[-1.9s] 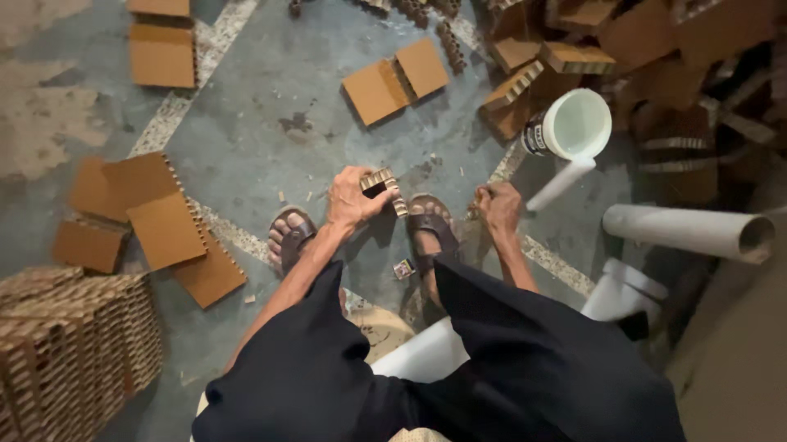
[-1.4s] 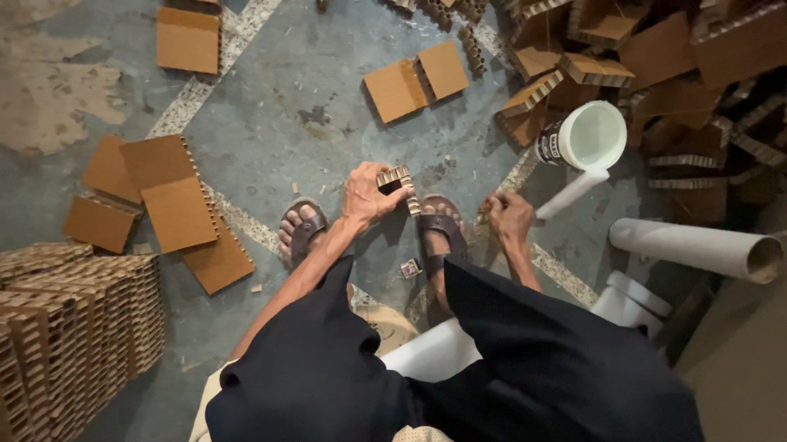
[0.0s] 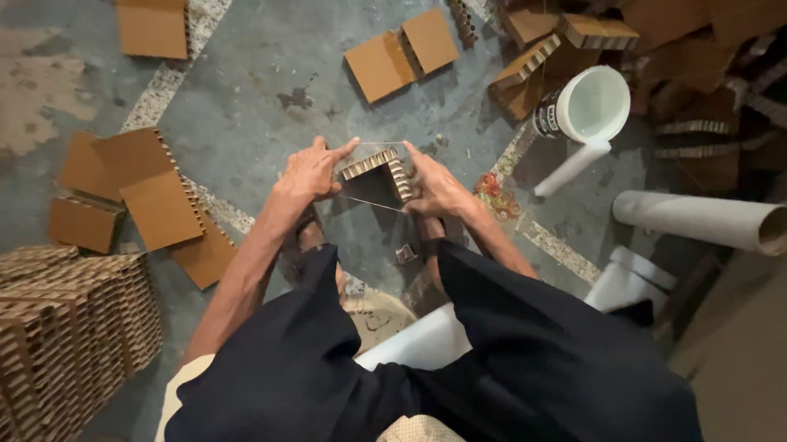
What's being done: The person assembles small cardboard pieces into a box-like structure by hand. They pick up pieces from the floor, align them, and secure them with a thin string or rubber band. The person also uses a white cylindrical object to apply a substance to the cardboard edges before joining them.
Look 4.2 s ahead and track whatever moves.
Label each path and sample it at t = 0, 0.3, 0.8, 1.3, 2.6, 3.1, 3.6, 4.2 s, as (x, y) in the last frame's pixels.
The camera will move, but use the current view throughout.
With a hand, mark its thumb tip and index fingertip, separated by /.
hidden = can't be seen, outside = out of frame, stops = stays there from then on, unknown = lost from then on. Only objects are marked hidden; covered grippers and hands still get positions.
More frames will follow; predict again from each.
folded honeycomb cardboard piece: (381, 169) (386, 167) (397, 164) (518, 59) hidden hidden hidden hidden
folded honeycomb cardboard piece: (401, 55) (401, 55) (401, 55) (401, 55) (377, 138) (380, 147) stops
thin rubber band: (375, 204) (383, 193) (397, 175) hidden hidden hidden hidden hidden
left hand: (335, 185)/(357, 142) (364, 175)/(360, 165) (383, 176)/(378, 158) (381, 141)/(349, 100) (374, 144)/(361, 114) (390, 156)/(362, 112) (389, 154)/(364, 118) (388, 154)/(359, 111)
right hand: (408, 205)/(405, 143) (406, 202)/(403, 165) (403, 176)/(405, 176) (536, 46)/(531, 32) (387, 165)/(389, 124) (431, 159)/(419, 133) (496, 182)/(497, 178) (467, 172)/(466, 169)

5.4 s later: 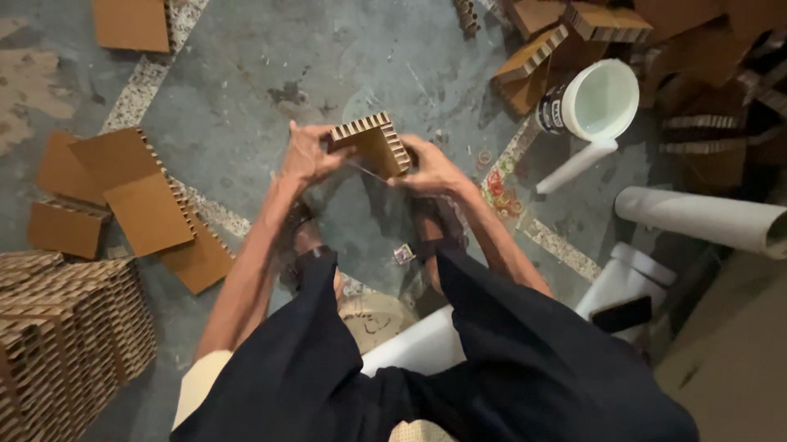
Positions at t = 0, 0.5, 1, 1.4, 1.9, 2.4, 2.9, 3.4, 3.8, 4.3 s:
folded honeycomb cardboard piece: (374, 142) (393, 146) (396, 152) (410, 151) hidden hidden hidden hidden hidden hidden
folded honeycomb cardboard piece: (132, 21) (132, 21) (132, 21) (132, 21) (132, 21) outside (341, 107) (379, 155) stops
thin pink rubber band: (368, 171) (390, 160) (392, 161) (406, 149) hidden hidden hidden hidden hidden hidden
left hand: (349, 152)/(351, 133) (377, 158)/(362, 146) (377, 159)/(363, 152) (280, 166)/(196, 130) (180, 90)/(90, 57) outside (310, 140)/(320, 120) (363, 159)/(359, 141) (384, 164)/(362, 141) (385, 165)/(361, 136)
right hand: (393, 178)/(391, 131) (401, 158)/(405, 158) (403, 161)/(404, 156) (424, 155)/(431, 147) (613, 81)/(618, 77) (498, 150)/(498, 130) (401, 134)/(386, 94) (384, 186)/(387, 153) (392, 151)/(382, 155) (483, 149)/(487, 141)

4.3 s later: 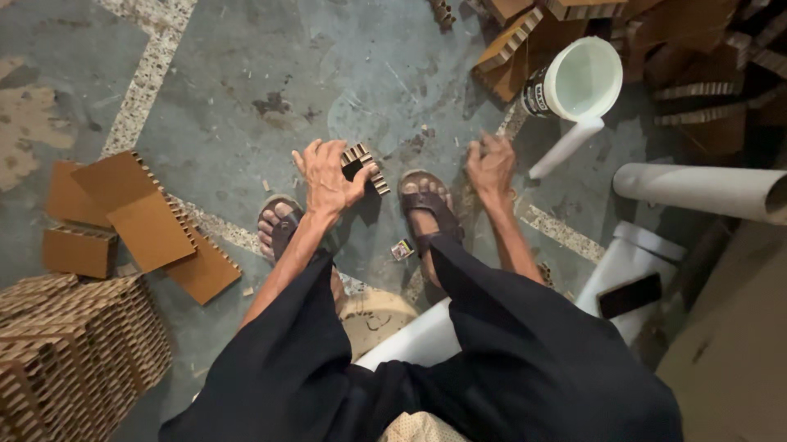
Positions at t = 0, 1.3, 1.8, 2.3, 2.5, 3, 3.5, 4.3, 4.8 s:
folded honeycomb cardboard piece: (363, 166) (361, 178) (359, 170) (376, 172) (377, 163) (470, 88) hidden hidden hidden
narrow honeycomb cardboard offcut: (441, 12) (441, 12) (441, 12) (441, 12) (441, 12) (441, 12) (441, 12) (406, 94) (361, 145)
thin yellow rubber band: hidden (370, 170) (352, 200) (378, 193) (380, 186) hidden hidden hidden hidden
left hand: (373, 171)/(346, 144) (345, 182)/(353, 170) (318, 187)/(330, 144) (367, 196)/(350, 175) (360, 185)/(351, 170) (360, 217)/(352, 175) (327, 215)/(354, 197) (312, 214)/(343, 189) (272, 223)/(313, 197)
right hand: (470, 145)/(473, 137) (396, 168)/(391, 164) (391, 200)/(375, 149) (390, 175)/(394, 166) (389, 172)/(395, 161) (482, 131)/(485, 111) (431, 20)/outside (418, 103)/(414, 97) (378, 155)/(376, 154)

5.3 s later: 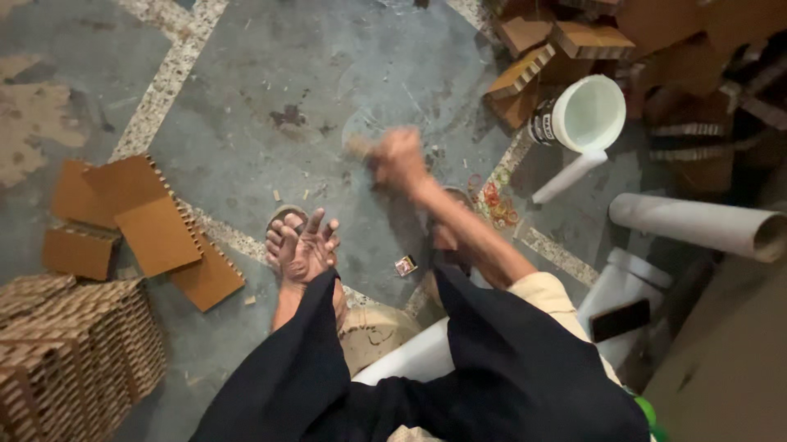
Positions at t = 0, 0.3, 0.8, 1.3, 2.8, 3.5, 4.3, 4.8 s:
folded honeycomb cardboard piece: (143, 212) (143, 212) (143, 212) (143, 212) (143, 212) (143, 212) (217, 186) (285, 148)
folded honeycomb cardboard piece: (82, 225) (82, 225) (82, 225) (82, 225) (82, 225) (82, 225) (161, 151) (328, 129)
narrow honeycomb cardboard offcut: (363, 150) (341, 192) (357, 149) (412, 128) (412, 76) (368, 205) (414, 206) hidden
left hand: (282, 234)/(321, 215) (281, 233)/(318, 218) (280, 233)/(317, 218) (281, 226)/(319, 207) (283, 219)/(329, 198) (160, 178)/(48, 173) (205, 185)/(148, 180) (288, 159)/(278, 138)
right hand: (383, 165)/(382, 161) (359, 197)/(357, 194) (375, 172)/(370, 165) (416, 148)/(420, 152) (413, 94)/(419, 95) (381, 213)/(381, 205) (431, 206)/(435, 190) (370, 194)/(383, 118)

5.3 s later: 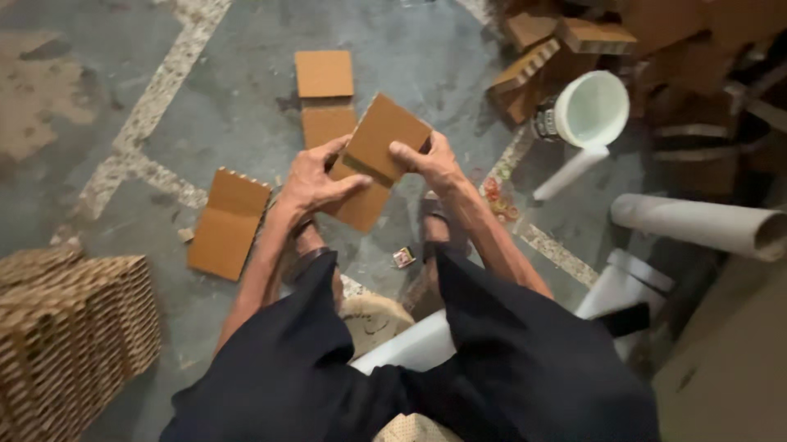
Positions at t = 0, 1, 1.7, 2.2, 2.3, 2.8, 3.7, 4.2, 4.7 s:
folded honeycomb cardboard piece: (375, 161) (381, 114) (393, 120) (409, 108) (417, 109) (442, 104) (415, 91) (413, 109) (401, 105)
white foam stick: (571, 173) (610, 188) (618, 91) (631, 116) (632, 131) (495, 165) (524, 183) (468, 149) (464, 184)
left hand: (365, 177)/(353, 137) (322, 157)/(332, 131) (312, 148)/(334, 130) (354, 142)/(358, 128) (366, 145)/(368, 128) (387, 156)/(396, 135) (370, 148)/(372, 123) (401, 154)/(403, 139) (392, 152)/(391, 140)
right hand: (394, 152)/(394, 123) (628, 196)/(612, 185) (604, 97)/(616, 94) (630, 118)/(624, 122) (628, 123)/(619, 126) (463, 161)/(474, 149) (478, 179)/(487, 168) (435, 134)/(446, 131) (435, 176)/(446, 168)

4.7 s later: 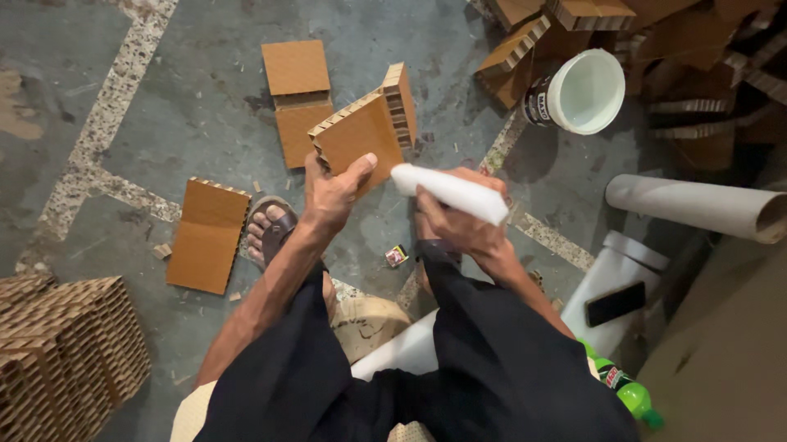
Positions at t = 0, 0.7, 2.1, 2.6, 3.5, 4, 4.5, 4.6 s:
folded honeycomb cardboard piece: (369, 130) (388, 75) (377, 72) stops
folded honeycomb cardboard piece: (300, 101) (300, 101) (346, 106) (363, 137) (362, 114) (365, 140) (359, 128) (364, 139)
white foam stick: (450, 193) (518, 172) (493, 170) (433, 122) (470, 193) (427, 130) (468, 163) (458, 139)
left hand: (372, 156)/(371, 142) (362, 109)/(300, 82) (305, 130)/(309, 120) (345, 180)/(349, 158) (345, 153)/(348, 125) (368, 163)/(361, 138) stops
right hand: (419, 183)/(431, 174) (482, 171)/(491, 165) (459, 168)/(466, 155) (395, 115)/(404, 98) (427, 179)/(433, 164) (393, 111)/(401, 92) (421, 157)/(431, 148) (412, 135)/(424, 124)

